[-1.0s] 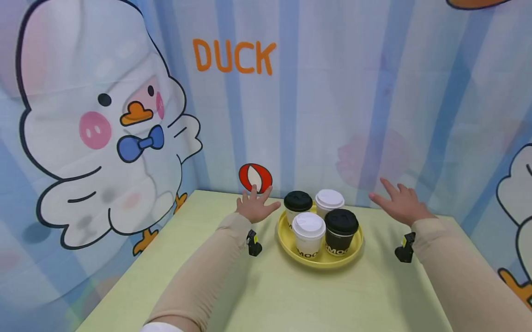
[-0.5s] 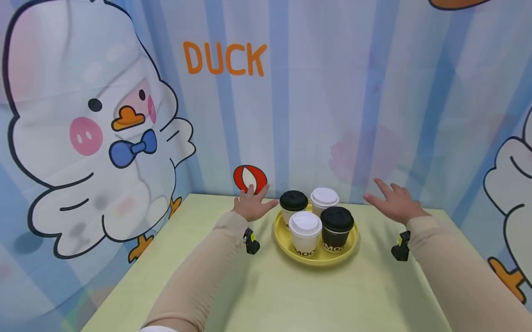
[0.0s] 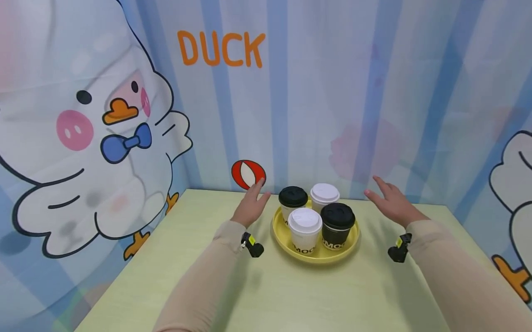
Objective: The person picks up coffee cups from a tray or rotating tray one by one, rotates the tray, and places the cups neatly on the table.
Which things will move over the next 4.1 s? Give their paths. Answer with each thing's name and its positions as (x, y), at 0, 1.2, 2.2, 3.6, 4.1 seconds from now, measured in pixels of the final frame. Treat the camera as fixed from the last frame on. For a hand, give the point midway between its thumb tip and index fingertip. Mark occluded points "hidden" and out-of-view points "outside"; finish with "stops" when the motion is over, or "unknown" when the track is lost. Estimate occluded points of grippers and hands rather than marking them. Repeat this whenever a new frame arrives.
white cup with white lid: (324, 197) (324, 197) (324, 197) (322, 195) (345, 180)
left hand: (267, 183) (276, 209) stops
right hand: (361, 182) (367, 193) (333, 165) (314, 186) (336, 166)

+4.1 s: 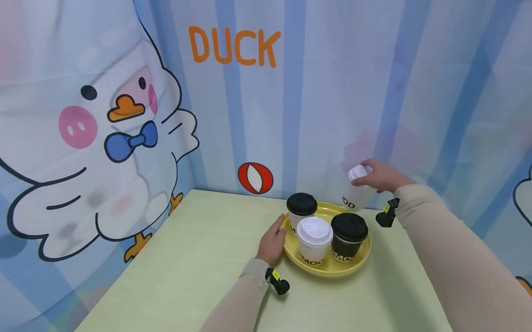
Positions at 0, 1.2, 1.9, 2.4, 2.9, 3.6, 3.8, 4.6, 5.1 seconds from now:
white cup with white lid: (358, 189) (462, 203) (474, 236) (472, 240) (473, 239) (479, 237) stops
right hand: (348, 173) (451, 186) (466, 220) (465, 220) (467, 219) (470, 209) (473, 203) (466, 164) (410, 176)

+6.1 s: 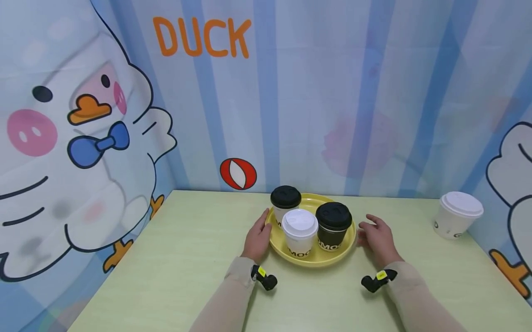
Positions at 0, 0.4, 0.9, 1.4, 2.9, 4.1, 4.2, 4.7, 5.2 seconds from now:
white cup with black lid: (285, 203) (285, 203) (285, 203) (285, 203) (285, 203) (287, 200) (286, 200) (289, 196) (292, 195)
white cup with white lid: (299, 232) (299, 232) (299, 232) (299, 232) (299, 232) (296, 231) (296, 231) (292, 228) (289, 224)

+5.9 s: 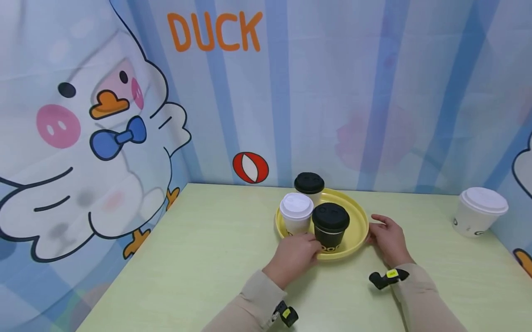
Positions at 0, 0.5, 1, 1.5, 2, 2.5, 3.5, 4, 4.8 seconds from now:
white cup with black lid: (309, 188) (313, 188) (314, 188) (314, 187) (314, 187) (314, 187) (320, 188) (324, 190) (330, 193)
white cup with white lid: (296, 214) (294, 211) (294, 209) (293, 211) (293, 211) (293, 211) (292, 206) (292, 201) (295, 194)
black cup with black lid: (329, 227) (326, 227) (323, 227) (323, 225) (323, 225) (323, 225) (316, 224) (312, 223) (306, 219)
left hand: (312, 247) (306, 246) (302, 244) (325, 245) (349, 246) (348, 245) (336, 247) (329, 248) (318, 247)

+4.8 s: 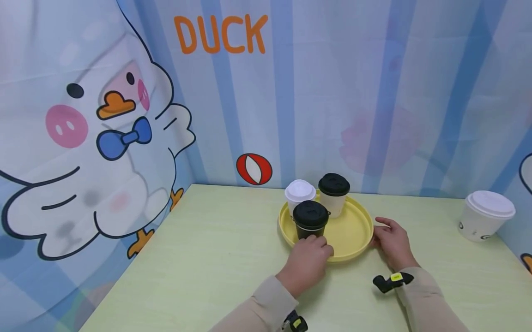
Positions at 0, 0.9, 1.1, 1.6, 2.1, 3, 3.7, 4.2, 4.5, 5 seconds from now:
white cup with black lid: (333, 195) (340, 197) (341, 198) (343, 198) (345, 200) stops
white cup with white lid: (298, 196) (304, 189) (305, 189) (306, 188) (310, 188) stops
left hand: (322, 249) (308, 247) (306, 246) (304, 245) (299, 243) (279, 204) (283, 210) stops
right hand: (366, 217) (366, 217) (366, 217) (366, 218) (366, 218) (366, 218) (367, 217) (370, 199) (353, 165) (335, 182)

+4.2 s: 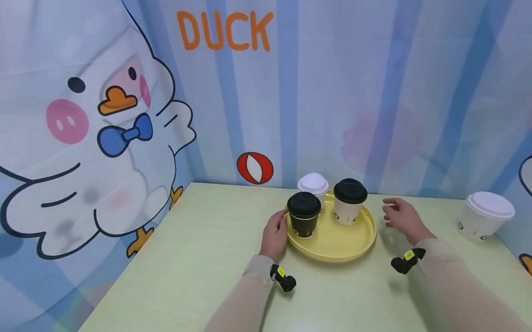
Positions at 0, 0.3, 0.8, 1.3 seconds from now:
right hand: (372, 199) (355, 165) (338, 182) (336, 183)

